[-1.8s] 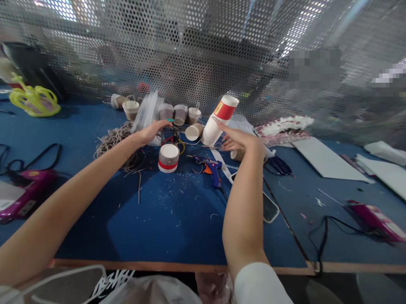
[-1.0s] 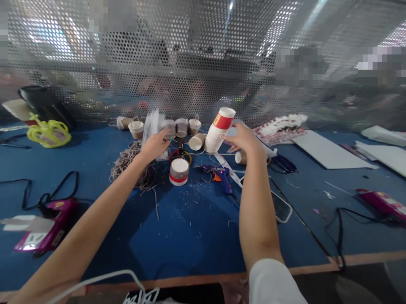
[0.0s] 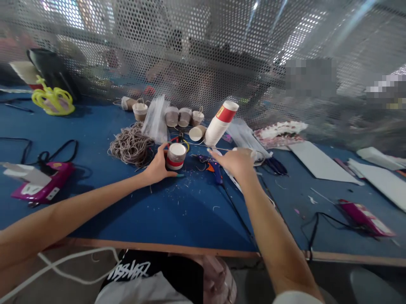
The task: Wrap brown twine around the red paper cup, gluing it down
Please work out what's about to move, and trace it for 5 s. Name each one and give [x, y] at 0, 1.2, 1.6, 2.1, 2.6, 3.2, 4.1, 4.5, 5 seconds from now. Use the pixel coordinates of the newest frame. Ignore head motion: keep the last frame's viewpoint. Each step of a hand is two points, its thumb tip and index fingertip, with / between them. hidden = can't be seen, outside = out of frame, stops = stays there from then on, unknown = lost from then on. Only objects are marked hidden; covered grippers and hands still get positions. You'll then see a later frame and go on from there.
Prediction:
red paper cup partly wrapped in twine: [176, 157] [175, 158] [173, 160] [173, 159] [173, 160] [173, 159] [170, 156] [163, 151] [163, 152]
blue hot glue gun: [214, 166] [211, 158] [208, 162] [205, 162] [206, 163] [207, 162] [211, 160] [207, 166] [197, 162]
left hand: [179, 175]/[168, 143] [173, 166]/[179, 156] [174, 167]/[179, 160] [176, 166]/[181, 159] [175, 166]/[181, 159] [174, 165]/[181, 158] [177, 165]/[168, 150] [173, 161]/[160, 146] [170, 157]/[157, 145]

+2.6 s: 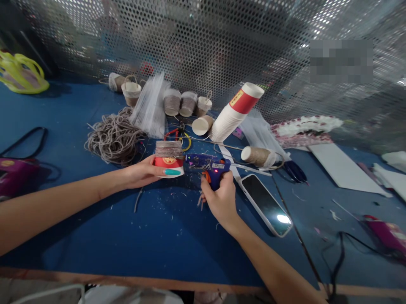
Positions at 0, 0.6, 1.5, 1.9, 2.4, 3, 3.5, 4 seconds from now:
red paper cup partly wrapped in twine: [169, 160] [168, 159] [165, 154] [156, 148] [157, 148] [164, 149] [164, 148] [160, 146]
blue hot glue gun: [211, 166] [213, 165] [219, 163] [212, 170] [200, 166] [208, 176] stops
strand of brown twine: hidden hidden hidden hidden hidden [187, 121] [213, 109] [248, 135]
left hand: [169, 172]/[179, 160] [168, 171]/[178, 159] [173, 169]/[163, 147] [166, 165]/[151, 141] [164, 159]/[148, 141] [167, 160]/[153, 141] [165, 159]/[154, 141] [161, 156]/[154, 141]
right hand: [199, 176]/[214, 176] [202, 176]/[216, 176] [209, 172]/[224, 174] [203, 173]/[218, 174] [194, 162]/[207, 166] [190, 127]/[185, 123] [226, 105]/[215, 106] [266, 104]/[254, 123]

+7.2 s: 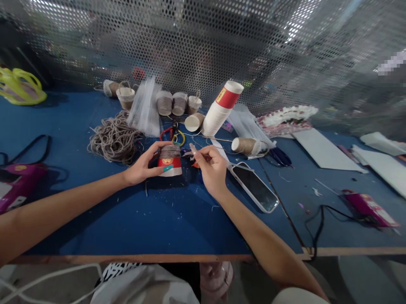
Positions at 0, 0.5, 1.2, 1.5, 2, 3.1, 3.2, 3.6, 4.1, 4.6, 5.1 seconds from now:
strand of brown twine: [188, 154] [186, 159] [181, 160] [183, 164] [179, 156] [180, 156] [180, 156] [180, 156] [177, 161] [178, 163] [177, 165]
left hand: [166, 168]/[172, 144] [163, 164]/[172, 146] [159, 158]/[172, 146] [159, 155]/[173, 147] [157, 154]/[173, 147] [165, 164]/[173, 147] [164, 163]/[173, 147] [166, 165]/[173, 148] [163, 163]/[172, 147] [163, 163]/[172, 147] [166, 165]/[172, 149]
right hand: [194, 149]/[195, 158] [189, 152]/[196, 139] [182, 157]/[180, 136] [188, 153]/[185, 131] [177, 154]/[175, 136] [180, 153]/[178, 138] [180, 153]/[177, 139] [180, 154]/[177, 140] [177, 163]/[181, 140] [178, 168]/[183, 141] [177, 169]/[182, 142]

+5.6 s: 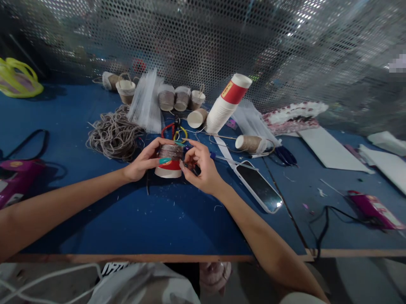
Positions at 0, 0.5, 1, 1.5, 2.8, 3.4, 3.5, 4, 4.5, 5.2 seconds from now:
red paper cup partly wrapped in twine: [169, 161] [170, 162] [170, 162] [170, 162] [159, 146] [141, 134] [147, 136] [163, 144] [168, 152] [172, 156]
strand of brown twine: [181, 163] [185, 161] [184, 164] [184, 163] hidden hidden hidden hidden hidden [188, 153]
left hand: [163, 161]/[173, 145] [173, 182]/[174, 145] [166, 164]/[174, 145] [164, 160]/[173, 144] [156, 146]/[153, 127] [130, 129]/[141, 123] [137, 133]/[143, 125] [168, 164]/[152, 133] [174, 169]/[160, 136] [174, 172]/[169, 141]
right hand: [182, 167]/[186, 140] [185, 162]/[187, 144] [182, 163]/[183, 148] [192, 158]/[187, 145] [188, 124]/[184, 112] unknown

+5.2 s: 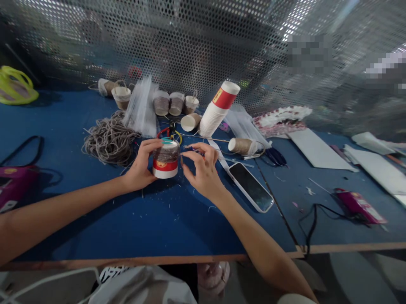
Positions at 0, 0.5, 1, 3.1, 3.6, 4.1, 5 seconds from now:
red paper cup partly wrapped in twine: [166, 160] [162, 154] [155, 146] [154, 145] [155, 146] [158, 150] [164, 166]
strand of brown twine: [181, 156] [193, 138] [185, 131] hidden [201, 104] [192, 139] [172, 140]
left hand: [169, 175]/[163, 145] [168, 170]/[155, 138] [164, 162]/[145, 133] [163, 162]/[144, 133] [165, 162]/[147, 134] [166, 166]/[154, 136] [165, 148]/[164, 149]
right hand: [186, 161]/[179, 153] [205, 125]/[207, 126] [203, 97]/[190, 118] unknown

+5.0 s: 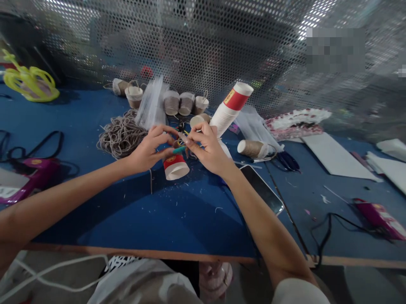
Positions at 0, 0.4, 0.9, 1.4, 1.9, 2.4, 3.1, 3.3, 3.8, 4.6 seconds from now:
strand of brown twine: [183, 140] [184, 145] [182, 139] [183, 139] [186, 141] [178, 154] [175, 151] [178, 148] [182, 147] [184, 152]
left hand: [176, 147]/[174, 149] [175, 147]/[174, 136] [174, 143]/[168, 152] [173, 140]/[165, 125] [179, 148]/[181, 137] [180, 156]/[178, 149] [179, 154]/[178, 138] [177, 145]/[173, 137] [175, 174]/[166, 140] [172, 178]/[171, 149]
right hand: [182, 138]/[186, 149] [178, 142]/[181, 152] [186, 134]/[192, 150] [186, 135]/[194, 152] [188, 133]/[194, 150] [171, 151]/[189, 164] [171, 147]/[181, 159] [174, 145]/[183, 157] [180, 144]/[186, 156] [180, 149]/[187, 158]

